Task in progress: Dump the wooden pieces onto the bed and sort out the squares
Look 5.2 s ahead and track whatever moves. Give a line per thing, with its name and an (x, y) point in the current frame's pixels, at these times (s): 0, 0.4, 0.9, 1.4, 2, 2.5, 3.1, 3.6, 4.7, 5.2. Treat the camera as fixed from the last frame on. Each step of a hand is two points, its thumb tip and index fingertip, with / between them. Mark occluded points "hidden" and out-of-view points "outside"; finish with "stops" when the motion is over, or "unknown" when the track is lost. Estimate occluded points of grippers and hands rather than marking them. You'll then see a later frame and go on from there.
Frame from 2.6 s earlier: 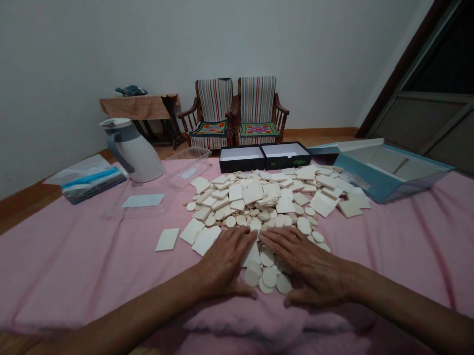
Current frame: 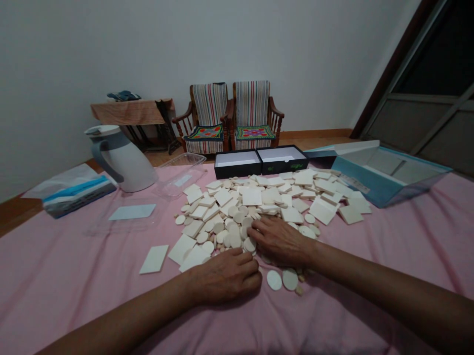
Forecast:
pile of pale wooden squares and discs: (263, 207) (262, 206) (262, 209) (261, 209) (257, 218) (267, 210) (267, 206) (267, 204) (264, 214) (266, 210)
left hand: (256, 283)/(255, 281) (253, 301)/(248, 291) (226, 270)/(229, 269) (226, 241)/(222, 246) (230, 184)/(228, 183) (276, 297)/(264, 243) (277, 263)/(271, 222) (282, 249)/(282, 217) (237, 194)/(233, 176) (294, 307)/(282, 240)
right hand: (261, 244)/(254, 240) (248, 251)/(248, 243) (247, 255)/(247, 245) (249, 246)/(248, 243) (240, 191)/(243, 184) (322, 260)/(313, 233) (301, 249)/(289, 214) (294, 235)/(281, 218) (252, 189)/(246, 173) (322, 283)/(297, 227)

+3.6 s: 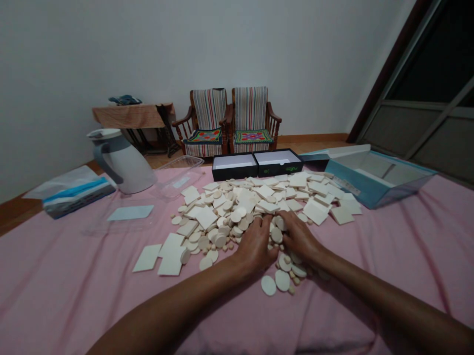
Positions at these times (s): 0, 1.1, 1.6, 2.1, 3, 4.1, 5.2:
pile of pale wooden squares and discs: (261, 205) (258, 215) (260, 211) (261, 208) (260, 207) (253, 212) (259, 211)
left hand: (275, 249)/(275, 217) (232, 196)/(229, 178) (284, 303)/(275, 240) (281, 266)/(279, 234) (284, 251)/(284, 241) (239, 183)/(237, 178) (296, 283)/(294, 278)
right hand: (287, 235)/(274, 219) (246, 190)/(241, 175) (312, 281)/(290, 227) (295, 253)/(284, 220) (293, 244)/(286, 231) (236, 182)/(235, 181) (303, 257)/(301, 252)

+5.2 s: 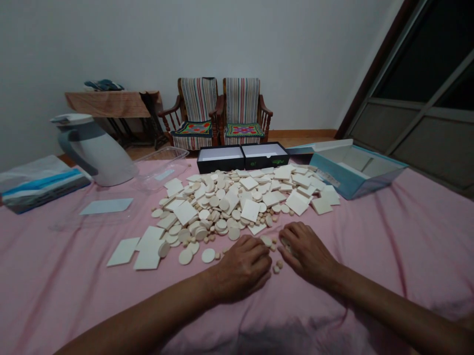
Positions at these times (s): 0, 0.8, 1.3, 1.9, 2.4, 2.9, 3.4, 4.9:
left hand: (271, 271)/(271, 266) (282, 271)/(284, 253) (263, 243)/(262, 243) (268, 244)/(263, 240) (264, 239)/(261, 239) (262, 239)/(259, 240) (260, 239)/(260, 241) (237, 266)/(232, 254)
right hand: (281, 247)/(280, 242) (293, 238)/(296, 243) (246, 169)/(249, 176) (282, 206)/(284, 207) (328, 271)/(313, 252) (323, 264)/(312, 262) (272, 206)/(273, 200) (289, 272)/(276, 267)

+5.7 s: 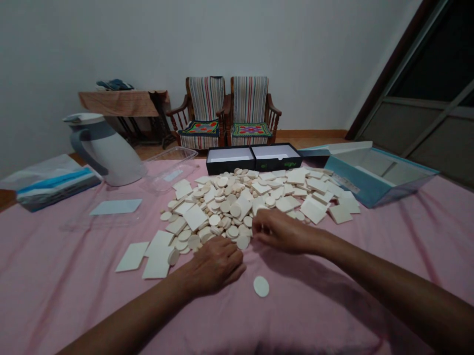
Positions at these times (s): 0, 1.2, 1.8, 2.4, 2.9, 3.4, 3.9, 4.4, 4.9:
left hand: (245, 264)/(235, 267) (238, 181)/(232, 182) (168, 271)/(163, 243) (197, 263)/(195, 225) (197, 243)/(197, 226) (234, 184)/(230, 166) (197, 242)/(192, 239) (205, 262)/(202, 245) (211, 254)/(212, 236)
right hand: (261, 233)/(257, 235) (250, 187)/(249, 179) (229, 260)/(225, 257) (214, 262)/(204, 226) (205, 252)/(195, 232) (237, 187)/(233, 170) (235, 227)/(226, 222) (224, 243)/(217, 231) (218, 246)/(211, 236)

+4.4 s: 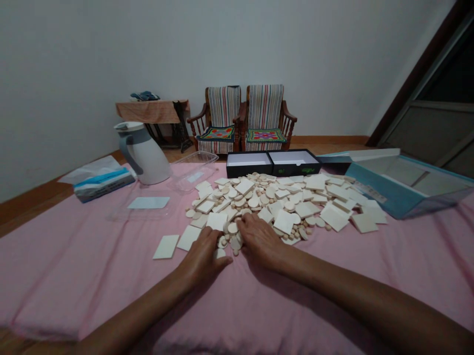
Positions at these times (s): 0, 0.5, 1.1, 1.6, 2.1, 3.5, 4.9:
left hand: (228, 257)/(225, 241) (233, 250)/(234, 233) (232, 240)/(232, 234) (254, 191)/(253, 186) (234, 226)/(233, 226) (239, 219)/(241, 219) (266, 201)/(270, 198)
right hand: (246, 240)/(239, 229) (241, 243)/(233, 233) (240, 239)/(232, 230) (258, 192)/(254, 182) (273, 221)/(268, 221) (257, 254)/(245, 244) (292, 184)/(295, 187)

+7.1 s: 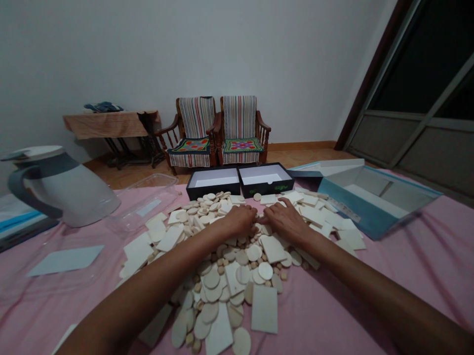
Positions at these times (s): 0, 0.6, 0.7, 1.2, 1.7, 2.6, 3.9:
pile of pale wooden squares and discs: (237, 251) (234, 249) (233, 249) (233, 250) (232, 250) (227, 252) (218, 254)
left hand: (256, 228)/(254, 219) (294, 256)/(297, 239) (293, 261)/(295, 239) (275, 248)/(274, 245) (243, 237)/(244, 235) (207, 258)/(216, 250) (201, 308)/(212, 284)
right hand: (271, 216)/(269, 217) (282, 204)/(278, 199) (270, 203)/(271, 197) (271, 206)/(273, 194) (271, 196)/(265, 194) (261, 202)/(260, 200) (286, 252)/(273, 242)

